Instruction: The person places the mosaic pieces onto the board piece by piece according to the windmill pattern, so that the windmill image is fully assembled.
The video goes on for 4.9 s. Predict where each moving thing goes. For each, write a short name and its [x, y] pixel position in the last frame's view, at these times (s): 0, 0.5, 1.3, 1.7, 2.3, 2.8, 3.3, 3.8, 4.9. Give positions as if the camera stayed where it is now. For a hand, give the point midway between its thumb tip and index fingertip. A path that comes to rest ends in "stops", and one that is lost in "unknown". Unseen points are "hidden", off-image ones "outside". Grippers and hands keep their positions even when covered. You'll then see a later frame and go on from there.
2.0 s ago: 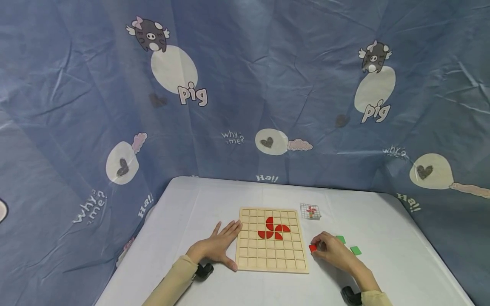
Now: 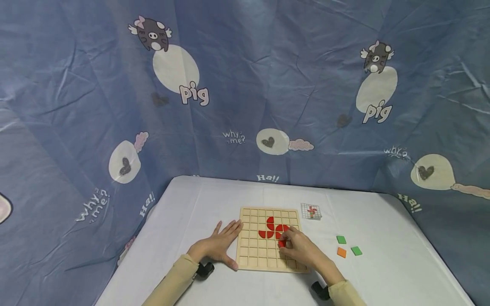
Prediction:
green square tile: [341, 240] [341, 240] [341, 240] [341, 240] [341, 239] [341, 239] [341, 239] [341, 240] [292, 235]
right hand: [276, 245] [274, 244] [275, 243] [281, 241] [321, 237] [336, 240] [337, 241] [338, 241] [286, 237]

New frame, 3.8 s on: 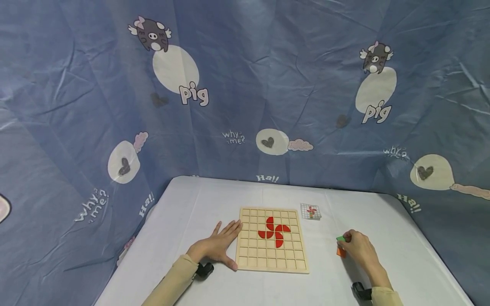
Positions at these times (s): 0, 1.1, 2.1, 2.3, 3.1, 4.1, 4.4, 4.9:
green square tile: [341, 240] [291, 235] [270, 242] stops
right hand: [338, 241] [286, 237] [266, 243] [266, 243] [265, 244] [292, 235] [321, 237] [352, 247]

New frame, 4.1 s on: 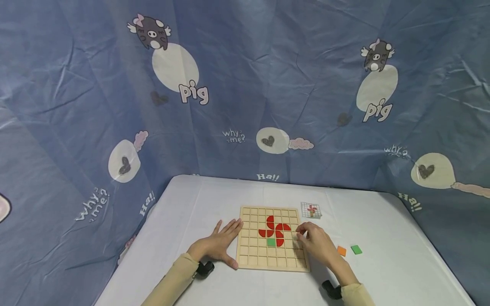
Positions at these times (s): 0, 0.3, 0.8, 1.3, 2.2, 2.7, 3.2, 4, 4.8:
orange square tile: [341, 251] [341, 251] [341, 251] [341, 251] [338, 248] [312, 243] [276, 249] [271, 251] [271, 251]
right hand: [292, 233] [321, 236] [352, 246] [343, 247] [333, 251] [306, 244] [272, 249] [264, 251] [264, 251]

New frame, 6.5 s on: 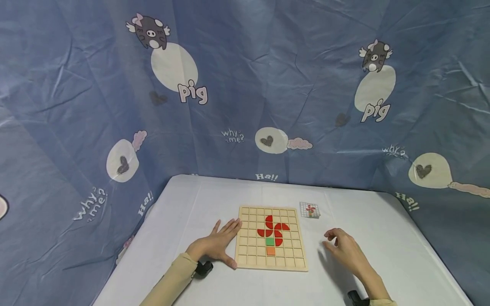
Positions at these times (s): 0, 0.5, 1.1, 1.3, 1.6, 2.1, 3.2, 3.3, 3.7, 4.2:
green square tile: [355, 248] [356, 247] [354, 248] [354, 248] [354, 248] [344, 244] [273, 257] [271, 258] [271, 259] hidden
right hand: [319, 239] [346, 245] [350, 249] [350, 250] [351, 251] [338, 245] [268, 258] stops

